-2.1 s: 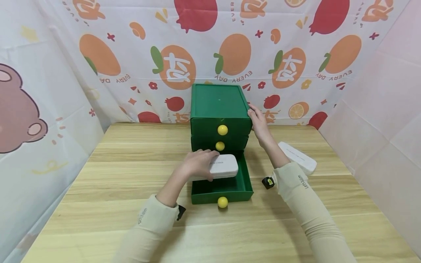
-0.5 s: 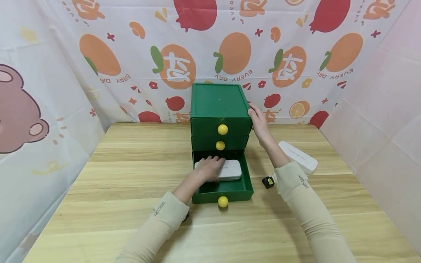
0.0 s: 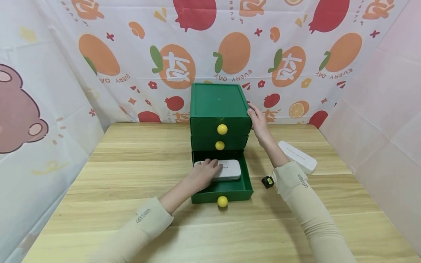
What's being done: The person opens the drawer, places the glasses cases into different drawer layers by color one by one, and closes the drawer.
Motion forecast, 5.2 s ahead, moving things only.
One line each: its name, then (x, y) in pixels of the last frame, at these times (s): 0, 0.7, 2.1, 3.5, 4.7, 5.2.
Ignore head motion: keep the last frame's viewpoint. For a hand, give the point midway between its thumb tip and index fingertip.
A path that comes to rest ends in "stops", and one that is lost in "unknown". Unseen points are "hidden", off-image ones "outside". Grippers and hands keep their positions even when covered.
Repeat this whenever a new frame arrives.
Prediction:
left hand: (206, 172) (205, 171) (209, 134) (181, 108) stops
right hand: (238, 105) (237, 105) (238, 105) (260, 121) (281, 155) (280, 155)

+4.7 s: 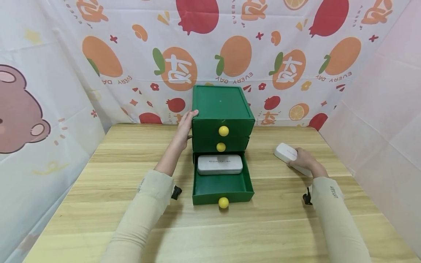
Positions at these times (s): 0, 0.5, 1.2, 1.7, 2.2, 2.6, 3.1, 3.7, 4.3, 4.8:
white glasses case: (293, 159) (293, 159) (292, 159) (289, 160) (282, 159) (277, 161) (272, 163) (257, 168) (236, 172) (225, 174)
right hand: (281, 157) (281, 157) (279, 157) (276, 158) (269, 158) (265, 161) (258, 163) (244, 168) (223, 172) (214, 174)

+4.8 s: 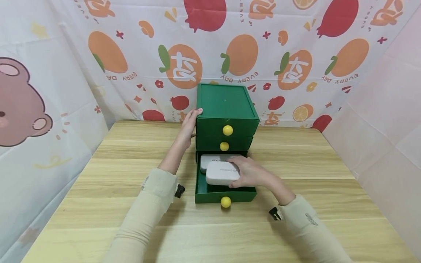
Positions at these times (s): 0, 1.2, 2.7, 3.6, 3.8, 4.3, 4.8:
white glasses case: (229, 174) (222, 180) stops
right hand: (217, 174) (209, 182) (213, 181) (211, 208) (212, 207) (210, 206) (209, 202)

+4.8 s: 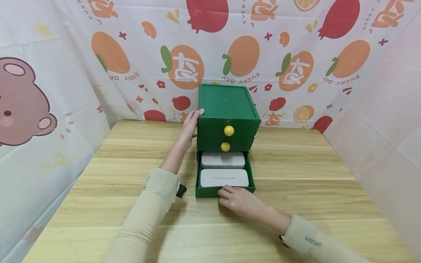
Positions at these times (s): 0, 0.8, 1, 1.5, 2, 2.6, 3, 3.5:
green drawer with yellow knob: (225, 178) (224, 172) (224, 170) (223, 167) (223, 163) (223, 159) stops
right hand: (211, 201) (211, 192) (210, 190) (209, 182) (209, 175) (208, 168) (208, 165) (209, 164)

